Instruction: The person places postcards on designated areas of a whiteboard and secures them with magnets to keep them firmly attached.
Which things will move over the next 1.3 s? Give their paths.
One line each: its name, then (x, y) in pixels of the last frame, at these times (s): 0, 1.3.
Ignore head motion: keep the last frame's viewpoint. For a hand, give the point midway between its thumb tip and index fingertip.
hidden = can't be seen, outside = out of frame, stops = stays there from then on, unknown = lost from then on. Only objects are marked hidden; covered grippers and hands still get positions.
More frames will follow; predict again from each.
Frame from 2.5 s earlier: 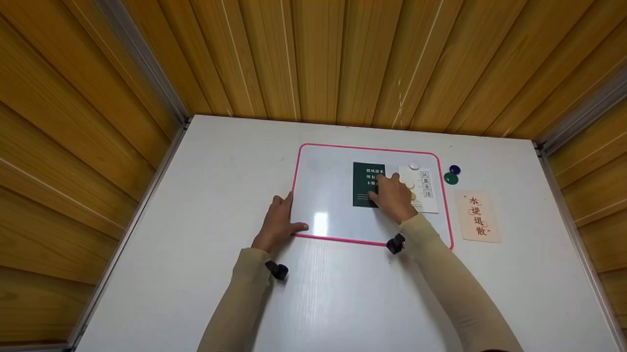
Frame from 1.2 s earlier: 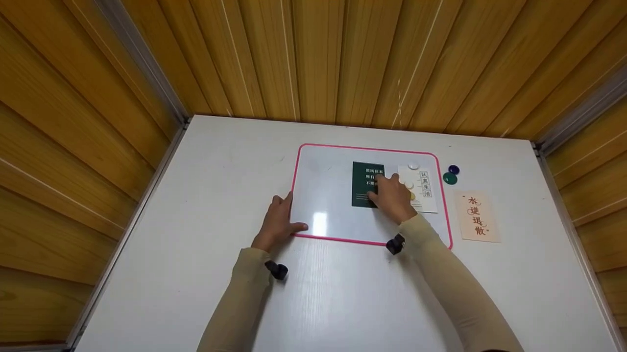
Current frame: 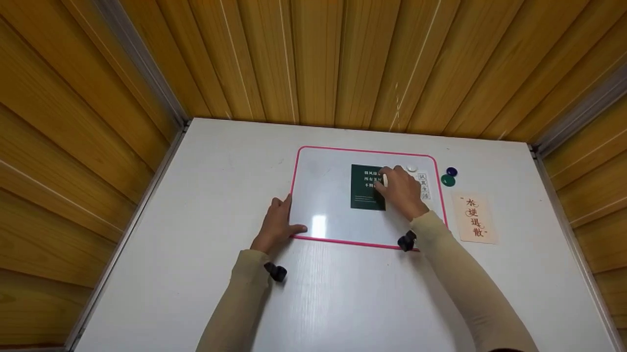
right hand: (383, 182) (405, 170)

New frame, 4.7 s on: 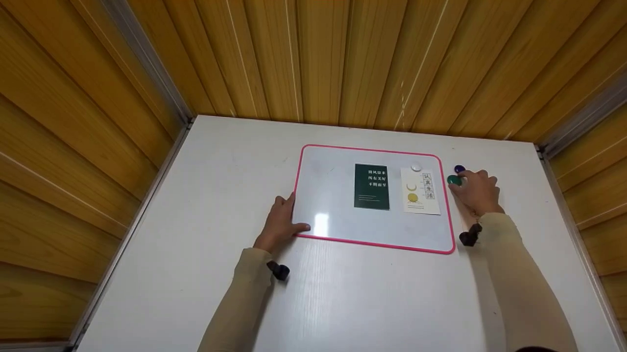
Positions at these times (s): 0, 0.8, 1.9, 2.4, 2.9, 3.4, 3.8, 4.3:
round green magnet: (455, 180) (455, 180) (455, 176) (455, 171) (446, 164) (439, 160) (429, 156) (418, 153)
right hand: (459, 183) (460, 184) (460, 180) (458, 175) (451, 169) (444, 164) (434, 162) (424, 157)

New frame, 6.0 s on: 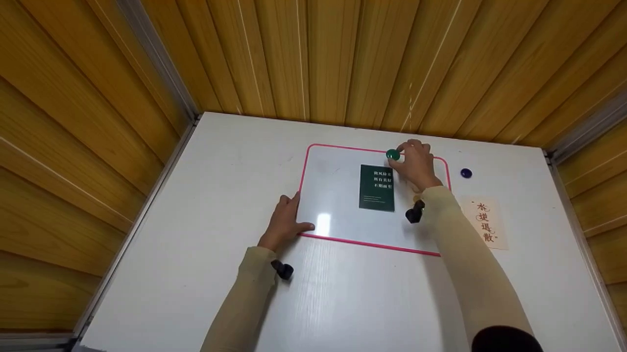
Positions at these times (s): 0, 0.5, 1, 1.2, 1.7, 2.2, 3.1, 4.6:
round green magnet: (393, 154) (385, 158) (381, 161) (381, 162) (377, 164) stops
right hand: (398, 160) (390, 162) (386, 164) (385, 165) (382, 166) (382, 167) (381, 168) (383, 163)

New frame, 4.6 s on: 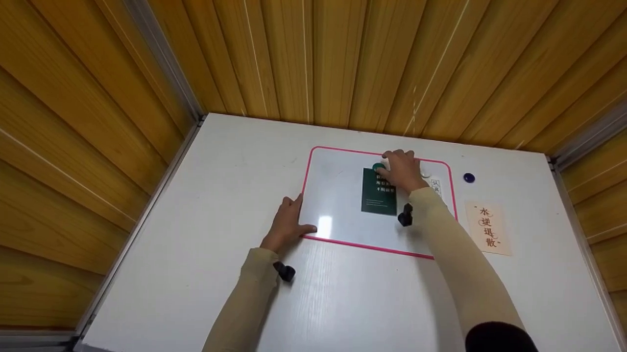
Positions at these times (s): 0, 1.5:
right hand: (385, 166) (410, 172)

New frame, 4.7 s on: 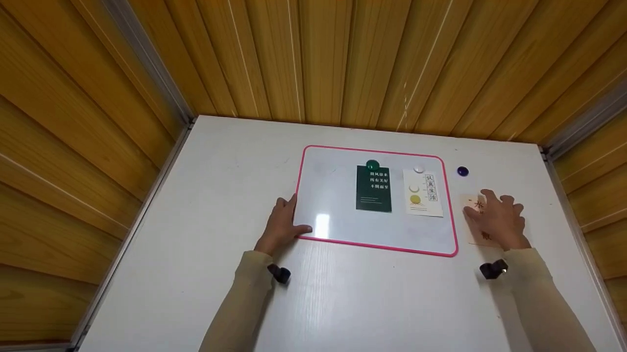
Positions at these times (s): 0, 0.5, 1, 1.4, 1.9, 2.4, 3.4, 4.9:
peach postcard with red characters: (482, 220) (482, 220) (482, 220) (482, 221) (481, 220) (481, 219) (481, 214) (480, 196)
right hand: (479, 204) (483, 210) (480, 217) (481, 217) (479, 216) (481, 215) (498, 206) (495, 189)

